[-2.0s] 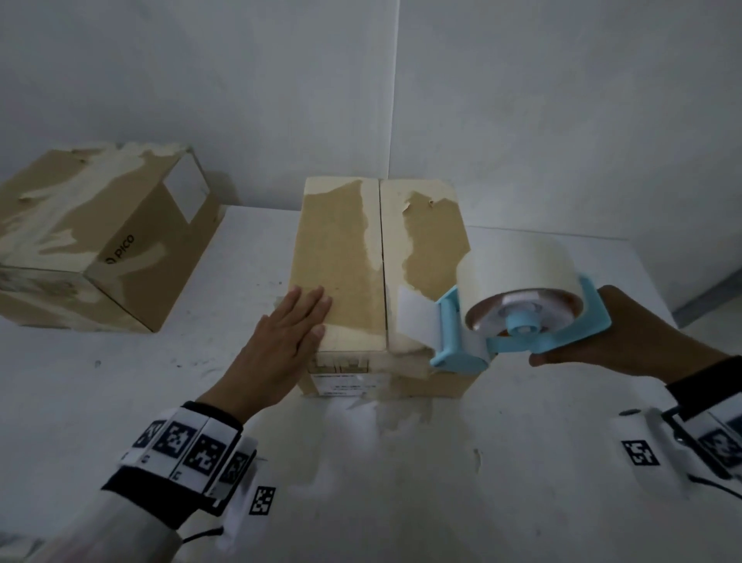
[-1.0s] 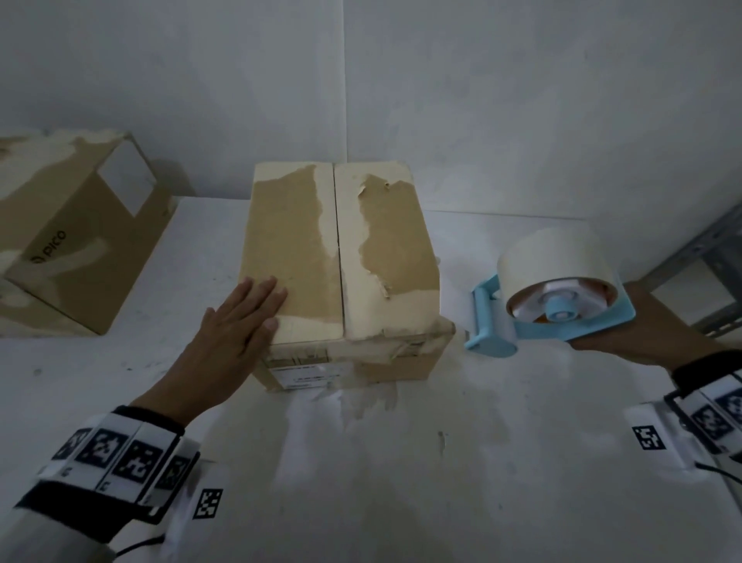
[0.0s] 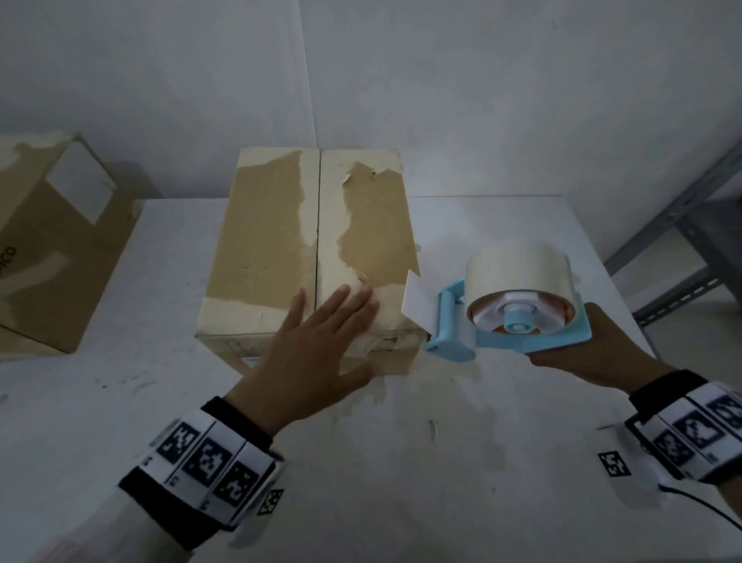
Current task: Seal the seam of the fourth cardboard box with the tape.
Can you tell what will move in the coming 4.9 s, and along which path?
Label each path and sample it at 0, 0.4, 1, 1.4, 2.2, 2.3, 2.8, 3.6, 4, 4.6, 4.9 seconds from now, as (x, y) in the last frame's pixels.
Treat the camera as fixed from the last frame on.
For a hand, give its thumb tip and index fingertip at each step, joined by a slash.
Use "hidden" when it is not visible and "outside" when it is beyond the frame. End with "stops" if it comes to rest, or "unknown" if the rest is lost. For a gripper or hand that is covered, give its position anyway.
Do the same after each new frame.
blue tape dispenser with tape roll: (514, 305) (524, 299) (531, 308) (523, 322) (556, 339) (548, 345) (504, 349) (480, 355) (406, 334) stops
left hand: (379, 368)/(372, 302) (395, 391)/(399, 324) (393, 389)/(398, 323) (395, 389)/(399, 323) (395, 384)/(402, 320) (399, 383)/(402, 322) (395, 380)/(395, 312) (278, 354)/(278, 282) (284, 314)/(288, 301) (284, 340)/(299, 318) (218, 324)/(228, 295)
right hand: (527, 357)/(531, 342) (535, 342)/(537, 325) (556, 342)/(530, 316) (544, 345)/(565, 338) (581, 377)/(593, 366) (575, 378)/(586, 363) (538, 400)/(554, 379) (502, 353)/(508, 316) (329, 304)/(334, 289) (308, 332)/(330, 308) (361, 320)/(376, 292)

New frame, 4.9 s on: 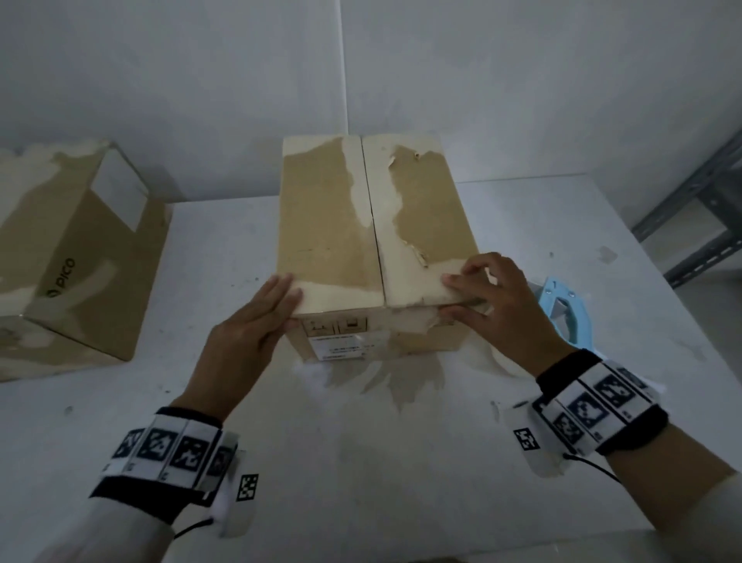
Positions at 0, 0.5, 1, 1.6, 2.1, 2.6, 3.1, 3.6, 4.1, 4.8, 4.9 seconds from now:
worn cardboard box: (377, 244) (377, 244) (377, 244) (377, 244) (376, 229) (365, 237) (366, 261) (377, 269) (373, 284) (377, 318) (391, 293)
left hand: (297, 321)/(300, 292) (286, 321)/(282, 304) (273, 296)/(279, 294) (276, 303)/(275, 280) (275, 291)/(271, 274) (241, 254)/(227, 245) (267, 255)/(214, 227) (301, 225)/(265, 186) (328, 252)/(296, 213) (375, 267)/(365, 214) (377, 268)/(369, 211)
right hand: (441, 307)/(444, 279) (479, 308)/(478, 284) (486, 274)/(476, 281) (491, 292)/(484, 284) (483, 286)/(487, 259) (428, 321)/(423, 283) (447, 273)/(455, 248) (473, 239)/(507, 205) (481, 272)/(509, 225) (575, 340)/(594, 312) (572, 367)/(598, 332)

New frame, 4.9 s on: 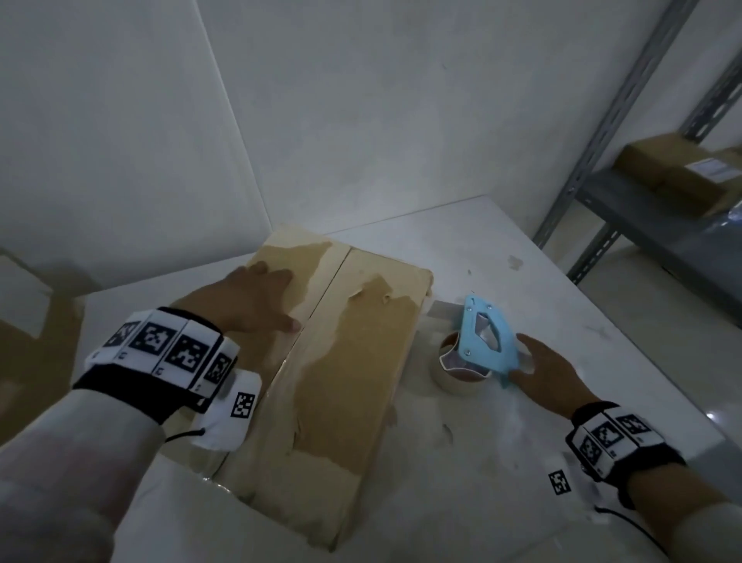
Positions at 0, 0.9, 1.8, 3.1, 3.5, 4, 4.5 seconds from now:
blue tape dispenser with tape roll: (478, 345) (516, 207) (256, 24) (211, 99) (277, 131) (314, 167) (310, 180)
left hand: (304, 324)/(288, 270) (301, 323)/(275, 260) (311, 212)/(314, 231) (277, 229)/(276, 226) (250, 234)/(243, 238) (252, 246)/(250, 250) (254, 254)/(252, 255)
right hand: (503, 373)/(518, 335) (525, 273)/(524, 271) (401, 204)/(409, 217) (358, 233)/(357, 208) (396, 243)/(397, 218) (406, 260)/(404, 241) (403, 265)/(398, 246)

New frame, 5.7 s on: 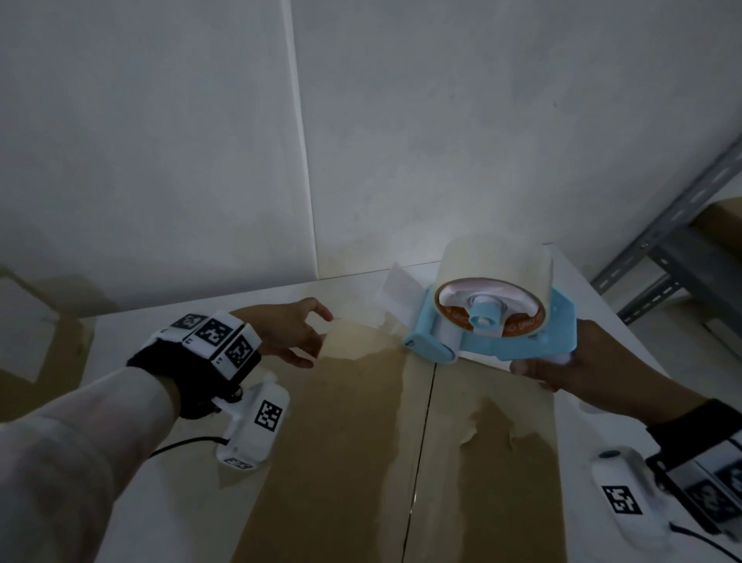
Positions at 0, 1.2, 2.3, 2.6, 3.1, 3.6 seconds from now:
blue tape dispenser with tape roll: (489, 308) (498, 310) (563, 335) (573, 335) (572, 335) (704, 382)
left hand: (316, 348)/(328, 326) (341, 324)/(332, 327) (359, 321)/(327, 320) (418, 387)/(378, 331) (417, 395)/(382, 335) (415, 392)/(383, 335)
right hand: (522, 381)/(505, 346) (515, 367)/(528, 357) (601, 398)/(584, 377) (590, 392)/(608, 389) (605, 391)/(607, 383) outside/(726, 432)

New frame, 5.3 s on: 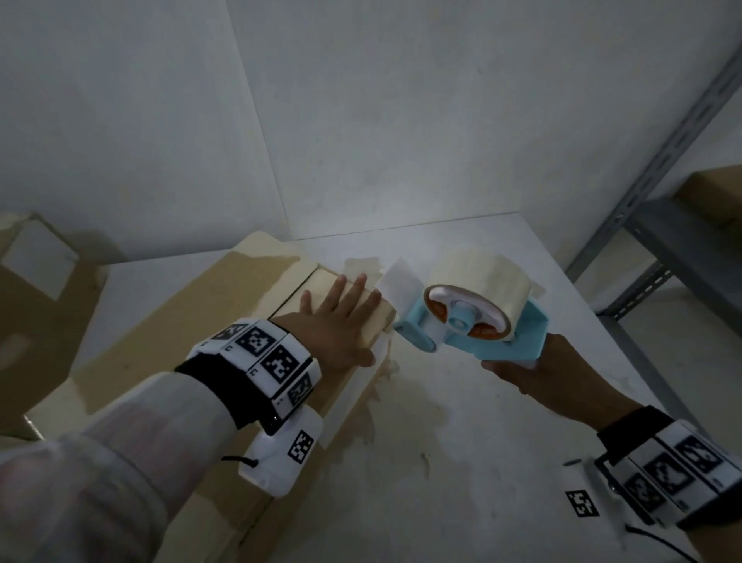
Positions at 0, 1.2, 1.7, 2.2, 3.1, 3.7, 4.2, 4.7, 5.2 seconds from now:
worn cardboard box: (220, 389) (217, 385) (217, 385) (217, 385) (226, 391) (235, 377) (256, 369) (246, 362) (294, 373)
blue tape dispenser with tape roll: (473, 311) hidden (470, 355) (537, 375) (481, 359) (457, 340) stops
left hand: (376, 361)/(377, 289) (375, 354)/(381, 286) (376, 357)/(381, 288) (378, 351)/(378, 282) (376, 351)/(370, 285) (351, 341)/(352, 283) (363, 333)/(351, 281) (294, 286)/(298, 243) (278, 283)/(285, 256)

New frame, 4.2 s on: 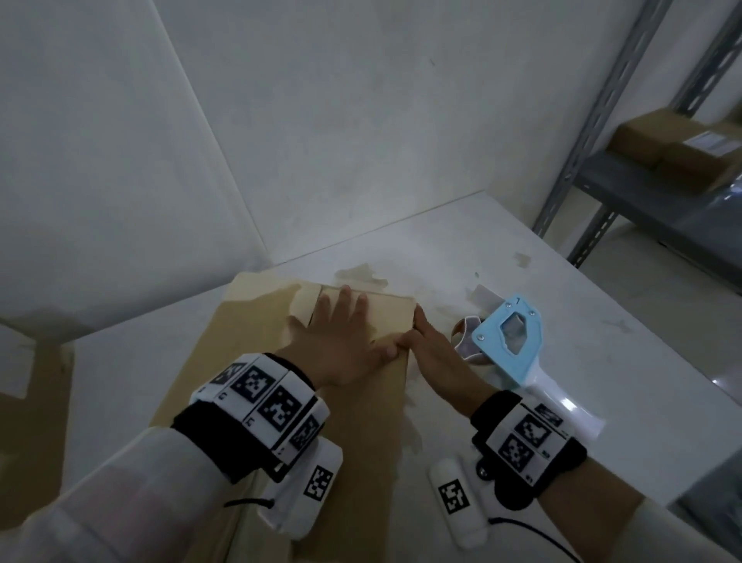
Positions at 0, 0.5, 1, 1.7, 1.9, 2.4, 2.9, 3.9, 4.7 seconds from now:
worn cardboard box: (296, 412) (280, 408) (331, 405) (331, 395) (331, 395) (331, 395) (331, 395) (334, 403) (330, 439)
left hand: (396, 345)/(364, 296) (307, 315)/(296, 269) (289, 316)/(284, 286) (265, 304)/(255, 298) (261, 303)/(250, 292) (256, 300)/(240, 295) (256, 301)/(248, 282) (247, 307)/(248, 300) (235, 417)/(229, 370)
right hand: (397, 328)/(386, 317) (348, 323)/(367, 281) (366, 299)/(352, 267) (363, 292)/(382, 279) (373, 289)/(389, 273) (380, 286)/(391, 266) (376, 289)/(373, 273) (377, 284)/(384, 277) (386, 289)/(390, 263)

